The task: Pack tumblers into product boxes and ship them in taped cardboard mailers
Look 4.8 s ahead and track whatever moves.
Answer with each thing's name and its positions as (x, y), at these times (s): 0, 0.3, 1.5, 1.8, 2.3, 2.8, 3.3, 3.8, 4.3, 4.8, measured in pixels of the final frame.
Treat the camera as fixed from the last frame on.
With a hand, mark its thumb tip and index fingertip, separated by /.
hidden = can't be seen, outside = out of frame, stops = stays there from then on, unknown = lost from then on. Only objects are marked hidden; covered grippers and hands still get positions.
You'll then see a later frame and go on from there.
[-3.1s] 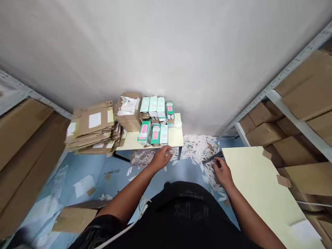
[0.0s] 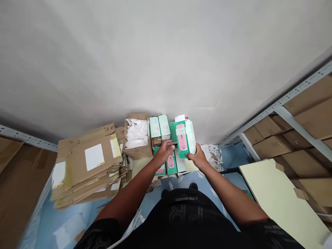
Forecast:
green and white product box: (185, 138) (214, 153) outside outside outside outside (316, 219) hidden hidden hidden
pink tumbler: hidden hidden hidden hidden (324, 197) (323, 192) (326, 191) outside outside outside
left hand: (175, 147)/(173, 142) (212, 158)/(205, 146) (322, 189)/(316, 187) (320, 187)/(319, 190) outside/(327, 198) (314, 178)/(309, 178) (314, 177)/(312, 183) outside outside outside
right hand: (186, 153)/(190, 145) (205, 171)/(212, 159) outside outside outside outside outside/(327, 238) outside outside outside

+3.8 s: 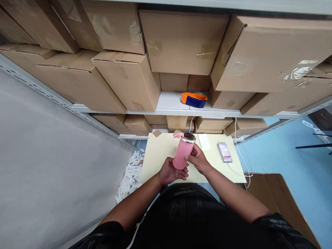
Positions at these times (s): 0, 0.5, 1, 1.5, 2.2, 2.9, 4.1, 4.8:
green and white product box: hidden hidden hidden (196, 168) hidden hidden (194, 157) (195, 155)
pink tumbler: (184, 151) (184, 155) (185, 159) (185, 156) (184, 156) (186, 155) (220, 156) (218, 160)
left hand: (175, 158)/(187, 164) (181, 163)/(183, 154) (179, 163)/(185, 157) (179, 162)/(186, 157) (184, 166)/(185, 155) (187, 164)/(186, 155) (183, 158)/(185, 147) (186, 152)/(184, 151)
right hand: (185, 158)/(185, 146) (184, 156)/(185, 147) (184, 156)/(184, 145) (187, 150)/(184, 143) (183, 152)/(187, 142) (187, 153)/(194, 137) (223, 149)/(224, 143) (219, 155)/(221, 148)

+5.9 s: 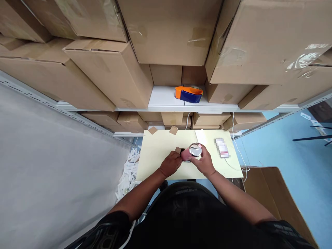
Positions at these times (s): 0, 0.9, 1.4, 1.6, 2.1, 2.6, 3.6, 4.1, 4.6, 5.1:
green and white product box: (184, 156) (185, 155) (184, 156) (183, 155) (186, 156) (171, 149) (154, 136) stops
pink tumbler: (192, 151) (185, 155) hidden hidden hidden hidden hidden hidden hidden hidden
orange and blue tape dispenser: (189, 94) (189, 94) (189, 94) (189, 94) (189, 94) (189, 94) (189, 94) (187, 96) (189, 112) (197, 158)
left hand: (182, 160)/(181, 162) (177, 161)/(181, 160) (179, 160)/(184, 156) (180, 156)/(183, 145) (182, 159)/(186, 152) (167, 154)/(165, 143) (144, 153)/(142, 146) (150, 168)/(150, 164) (147, 166)/(147, 162) (155, 166)/(156, 161)
right hand: (189, 156)/(195, 144) (188, 161)/(190, 148) (186, 162)/(184, 153) (186, 162)/(184, 153) (187, 162)/(189, 152) (171, 154)/(172, 146) (168, 155)/(169, 149) (190, 100)/(194, 91) (190, 119)/(194, 113) (199, 162)/(199, 160)

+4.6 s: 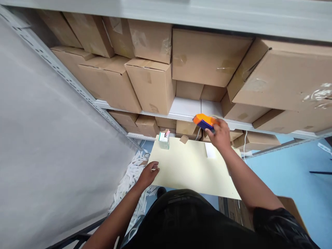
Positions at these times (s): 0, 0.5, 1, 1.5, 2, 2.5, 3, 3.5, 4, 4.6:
orange and blue tape dispenser: (205, 123) (204, 170) (209, 171) stops
left hand: (158, 168)/(158, 164) (166, 169)/(166, 165) (174, 181)/(173, 176) (166, 230)/(162, 221) outside outside outside unknown
right hand: (206, 130)/(210, 124) (207, 175)/(207, 172) (216, 181)/(213, 177) (206, 182)/(205, 181) (180, 243)/(180, 234) outside outside outside outside outside

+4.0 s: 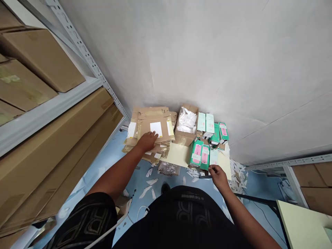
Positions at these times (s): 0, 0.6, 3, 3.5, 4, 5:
brown cardboard mailer: (154, 128) (148, 110) outside outside outside outside
left hand: (153, 144)/(158, 136) (135, 124)/(136, 118) outside outside outside outside
right hand: (209, 168)/(209, 169) (206, 168)/(205, 168) outside outside outside outside

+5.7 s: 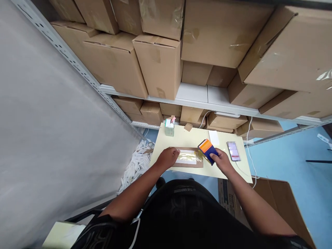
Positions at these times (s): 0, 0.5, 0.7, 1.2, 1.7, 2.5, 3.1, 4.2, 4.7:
orange and blue tape dispenser: (209, 151) (187, 153) (185, 153) (184, 153) (186, 155) (188, 155) (190, 154) (197, 158) (207, 156)
brown cardboard mailer: (188, 158) (181, 159) (181, 159) (182, 159) (182, 159) (186, 159) (187, 158) (196, 156) (194, 154)
left hand: (179, 151)/(179, 154) (176, 145)/(179, 149) (176, 147)/(177, 149) (168, 150)/(169, 153) (167, 151)/(168, 154) (180, 161)/(179, 145) (182, 161)/(180, 145) (188, 168)/(191, 149) (182, 165)/(186, 147)
right hand: (210, 153)/(209, 155) (190, 155)/(191, 154) (186, 155)/(188, 153) (184, 154)/(191, 155) (186, 157)/(193, 156) (193, 168)/(189, 151) (199, 161)/(194, 150) (205, 163)/(199, 150) (214, 162)/(208, 149)

